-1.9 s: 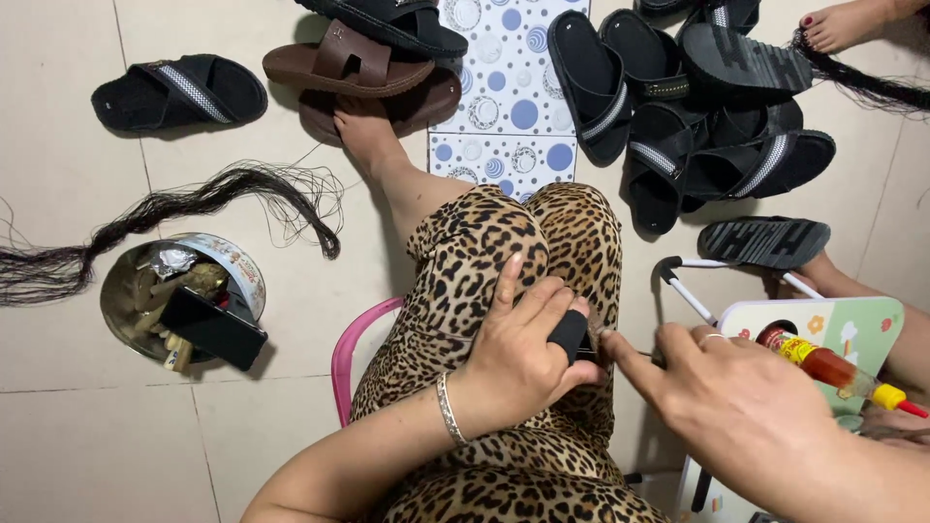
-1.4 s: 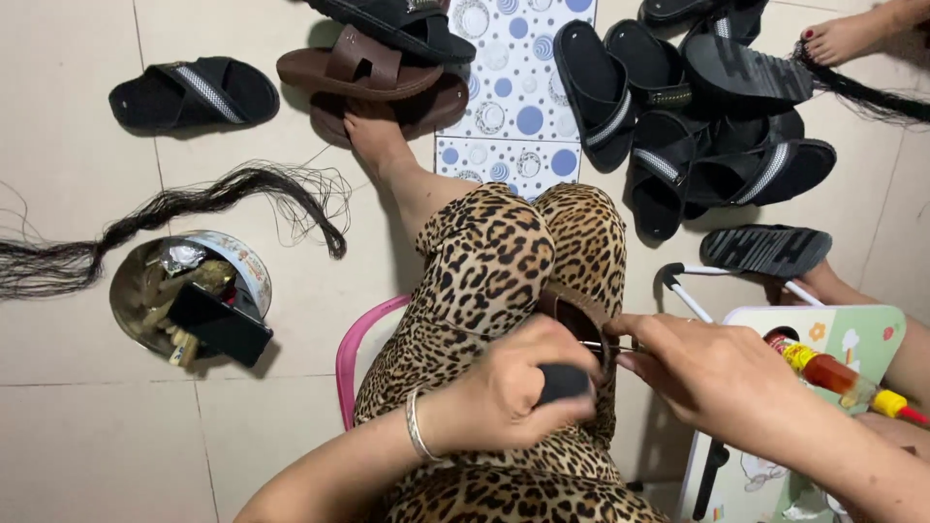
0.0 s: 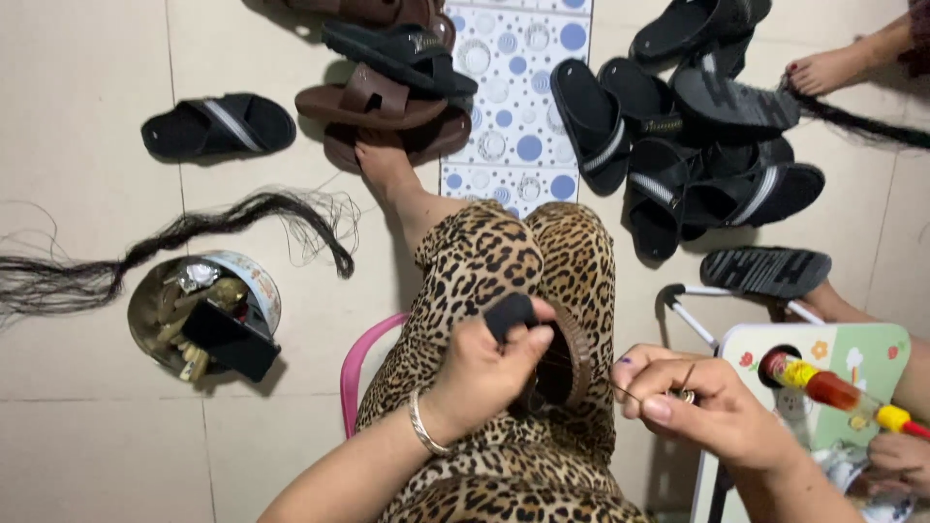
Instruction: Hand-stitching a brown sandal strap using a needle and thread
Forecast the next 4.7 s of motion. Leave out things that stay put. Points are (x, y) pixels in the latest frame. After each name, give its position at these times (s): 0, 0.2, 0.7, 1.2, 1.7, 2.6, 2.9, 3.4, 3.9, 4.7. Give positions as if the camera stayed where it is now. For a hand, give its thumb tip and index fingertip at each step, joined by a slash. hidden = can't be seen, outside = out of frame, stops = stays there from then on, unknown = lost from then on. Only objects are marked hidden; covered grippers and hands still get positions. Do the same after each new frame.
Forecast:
brown sandal: (561, 354) (555, 343) (555, 349) (532, 352) (539, 341) (562, 331) (566, 330) (571, 326) (566, 327) (552, 317)
stitching awl needle: (683, 389) (672, 372) (648, 334) (629, 302) (654, 326) (700, 369) (613, 388) (633, 386) (597, 370) (627, 400)
thin stitching thread: (610, 385) (570, 373) (618, 343) (522, 335) (519, 335) (544, 371) (550, 372) (561, 373) (572, 374) (597, 380)
left hand: (546, 340)/(554, 319) (560, 369)/(575, 339) (524, 385)/(536, 378) (383, 247)/(415, 277) (463, 301)/(481, 327) (484, 353)/(467, 317) (579, 393)/(587, 319) (592, 386)/(599, 317) (567, 376)/(561, 371) (573, 376)/(586, 333)
right hand: (644, 402)/(631, 414) (588, 388)/(573, 372) (702, 294)/(711, 265) (614, 291)/(603, 333) (562, 341)/(572, 272) (695, 376)/(708, 316) (633, 413)/(605, 376) (656, 415)/(622, 361) (614, 380)/(608, 356) (631, 388)/(622, 400)

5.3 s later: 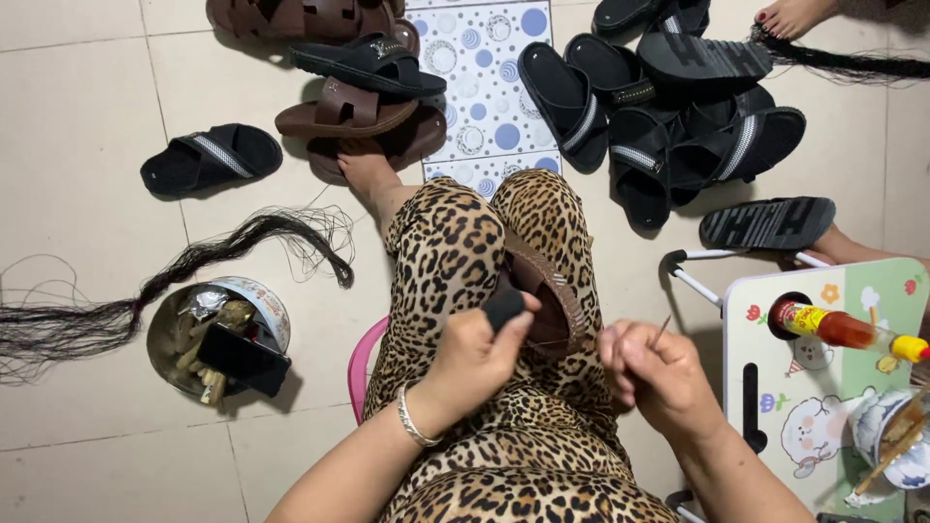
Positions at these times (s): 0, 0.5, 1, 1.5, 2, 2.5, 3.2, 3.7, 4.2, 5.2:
brown sandal: (541, 298) (526, 284) (526, 284) (526, 284) (526, 284) (537, 276) (541, 295) (540, 295) (524, 290) (527, 300)
stitching awl needle: (657, 340) (719, 317) (696, 335) (662, 360) (596, 331) (625, 328) (588, 333) (634, 348) stops
thin stitching thread: (567, 343) (622, 323) (508, 333) (586, 350) (513, 326) (533, 332) (559, 340) (604, 342) (607, 345) (568, 324)
left hand: (524, 321)/(537, 311) (500, 352)/(505, 352) (343, 253)/(395, 255) (546, 333)/(552, 317) (477, 291)/(442, 249) (580, 348)/(563, 277) (553, 340)/(543, 343) (548, 333)/(559, 305) (533, 308)/(541, 287) (528, 301)/(521, 312)
right hand: (621, 354)/(619, 373) (705, 297)/(708, 307) (583, 375)/(571, 373) (620, 354)/(612, 344) (625, 360)/(581, 324) (671, 357)/(605, 312) (606, 348)/(598, 316) (706, 393)/(634, 329) (679, 363)/(694, 387) (599, 338)/(594, 339)

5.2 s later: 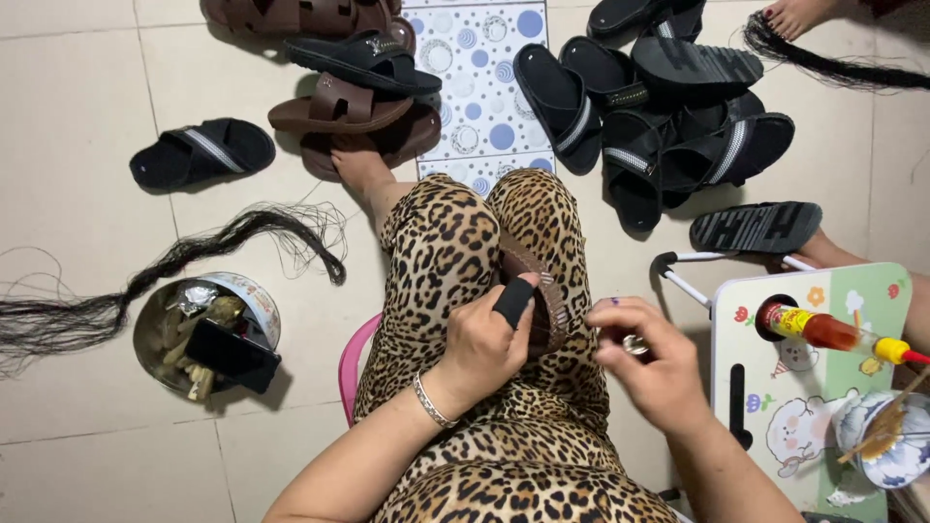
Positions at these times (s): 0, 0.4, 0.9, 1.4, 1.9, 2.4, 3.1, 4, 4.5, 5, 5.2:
brown sandal: (533, 296) (536, 304) (525, 293) (525, 293) (525, 293) (525, 293) (549, 283) (545, 278) (530, 270) (514, 248) (514, 248)
stitching awl needle: (634, 344) (644, 386) (748, 293) (694, 289) (636, 285) (642, 313) (631, 323) (592, 324) (689, 290) (787, 256) (827, 242)
thin stitching thread: (573, 323) (577, 358) (623, 334) (510, 339) (508, 327) (482, 331) hidden hidden (585, 337) (629, 294) (621, 309)
left hand: (534, 297)/(526, 309) (522, 304)/(527, 287) (503, 353)/(492, 372) (366, 264)/(409, 267) (329, 226)/(361, 252) (277, 266)/(273, 274) (587, 340)/(566, 277) (550, 337)/(546, 343) (543, 308)/(557, 298) (502, 322)/(514, 321) (510, 372)/(489, 374)
right hand: (602, 338)/(598, 338) (611, 395)/(610, 407) (741, 266)/(736, 279) (584, 373)/(573, 361) (621, 266)/(608, 312) (647, 339)/(615, 285) (670, 352)/(613, 303) (644, 352)/(599, 305) (630, 351)/(634, 383) (729, 256)/(736, 265) (779, 234)/(791, 199)

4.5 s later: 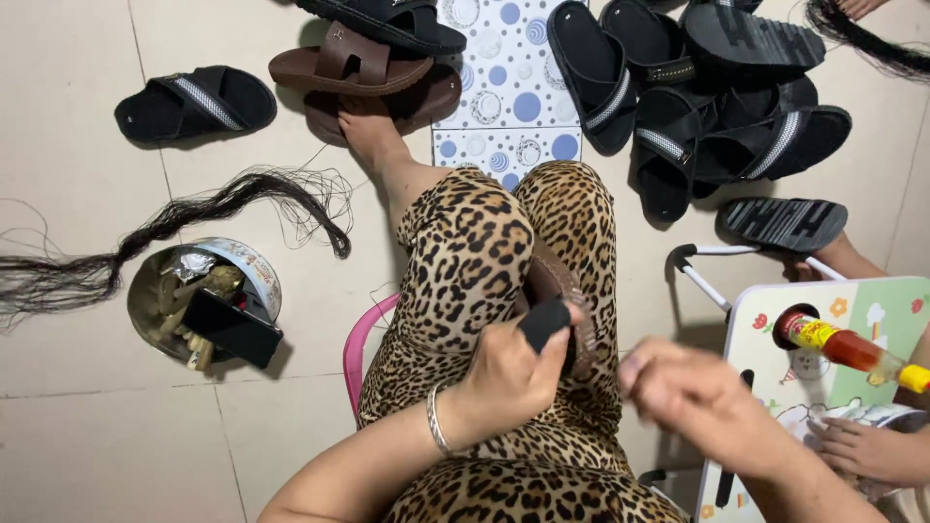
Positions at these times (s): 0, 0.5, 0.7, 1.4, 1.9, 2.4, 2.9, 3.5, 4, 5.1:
brown sandal: (558, 305) (554, 305) (554, 305) (554, 305) (549, 294) (573, 268) (559, 274) (552, 252) (557, 271) (561, 280)
stitching awl needle: (714, 314) (822, 285) (866, 273) (665, 288) (650, 318) (636, 346) (622, 372) (617, 364) (593, 372) (611, 374)
thin stitching thread: (603, 363) (651, 317) (640, 329) (520, 330) (466, 332) (456, 345) (576, 377) (575, 376) (574, 376) (583, 375)
left hand: (561, 330)/(577, 320) (519, 350)/(530, 345) (521, 394)/(498, 394) (393, 260)/(415, 272) (338, 302)/(373, 328) (321, 319)/(320, 346) (579, 393)/(579, 303) (586, 376)/(586, 304) (575, 394)/(559, 382) (560, 397)/(577, 344)
right hand: (649, 381)/(649, 412) (757, 276)/(764, 288) (813, 257)/(834, 222) (651, 273)/(639, 321) (555, 300)/(564, 214) (606, 310)/(624, 255) (641, 398)/(609, 364) (646, 392)/(615, 354) (606, 391)/(608, 361) (643, 408)/(604, 369)

